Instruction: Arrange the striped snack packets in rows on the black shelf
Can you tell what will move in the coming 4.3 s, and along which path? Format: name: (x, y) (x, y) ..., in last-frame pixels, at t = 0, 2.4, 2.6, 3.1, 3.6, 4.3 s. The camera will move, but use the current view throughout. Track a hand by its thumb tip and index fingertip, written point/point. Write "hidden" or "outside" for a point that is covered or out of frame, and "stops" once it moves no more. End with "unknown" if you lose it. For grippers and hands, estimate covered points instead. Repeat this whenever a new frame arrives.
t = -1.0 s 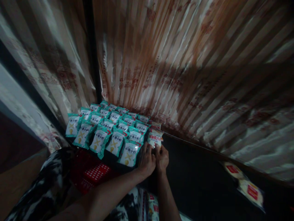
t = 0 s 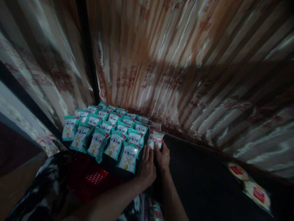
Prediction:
right hand: (157, 143)/(160, 141) (165, 124)/(158, 126) (165, 124)/(158, 127) (174, 138)/(167, 135) unknown

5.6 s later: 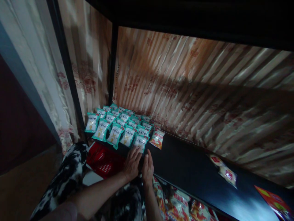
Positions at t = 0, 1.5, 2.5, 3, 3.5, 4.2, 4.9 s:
left hand: (140, 162)/(144, 155) (136, 155)/(140, 147) (137, 155)/(140, 147) (122, 148)/(125, 139) (117, 140)/(119, 132) (125, 151)/(130, 143) (133, 155)/(137, 147)
right hand: (147, 156)/(147, 150) (153, 132)/(152, 130) (157, 138)/(156, 135) (152, 152)/(152, 147) (146, 150)/(147, 146) (143, 150)/(145, 146) (143, 147)/(145, 145)

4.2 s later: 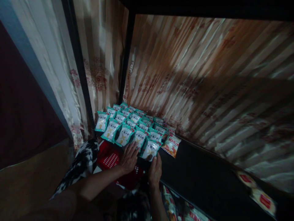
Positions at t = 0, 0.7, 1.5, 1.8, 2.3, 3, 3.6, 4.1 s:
left hand: (135, 157)/(140, 148) (143, 162)/(149, 154) (146, 162)/(150, 154) stops

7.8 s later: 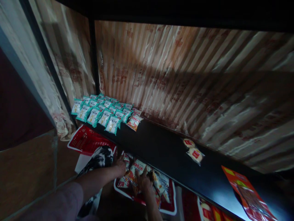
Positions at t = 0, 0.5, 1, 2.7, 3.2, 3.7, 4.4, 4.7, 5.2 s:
left hand: (127, 173)/(130, 168) (125, 171)/(127, 164) (129, 173)/(128, 162) (130, 177)/(132, 166) (132, 176)/(136, 167) (132, 151)/(138, 147) (134, 133)/(135, 125) (134, 131)/(135, 124) (133, 130)/(134, 123)

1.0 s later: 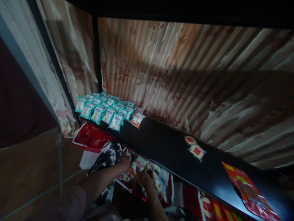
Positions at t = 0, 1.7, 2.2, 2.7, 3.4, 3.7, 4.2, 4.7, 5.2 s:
left hand: (132, 168)/(131, 158) (134, 171)/(135, 162) (136, 171)/(140, 162) (135, 147)/(141, 143) (136, 130)/(138, 123) (136, 128)/(137, 122) stops

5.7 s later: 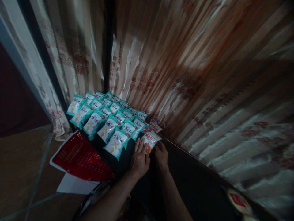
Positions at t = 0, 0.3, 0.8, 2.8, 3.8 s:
left hand: (145, 156)/(148, 144) (145, 156)/(148, 144) (145, 156)/(147, 145) (120, 155)/(124, 146) (120, 155)/(125, 147)
right hand: (156, 146)/(156, 140) (157, 146)/(157, 140) (158, 155)/(159, 151) (141, 134)/(141, 128) (139, 132)/(140, 128)

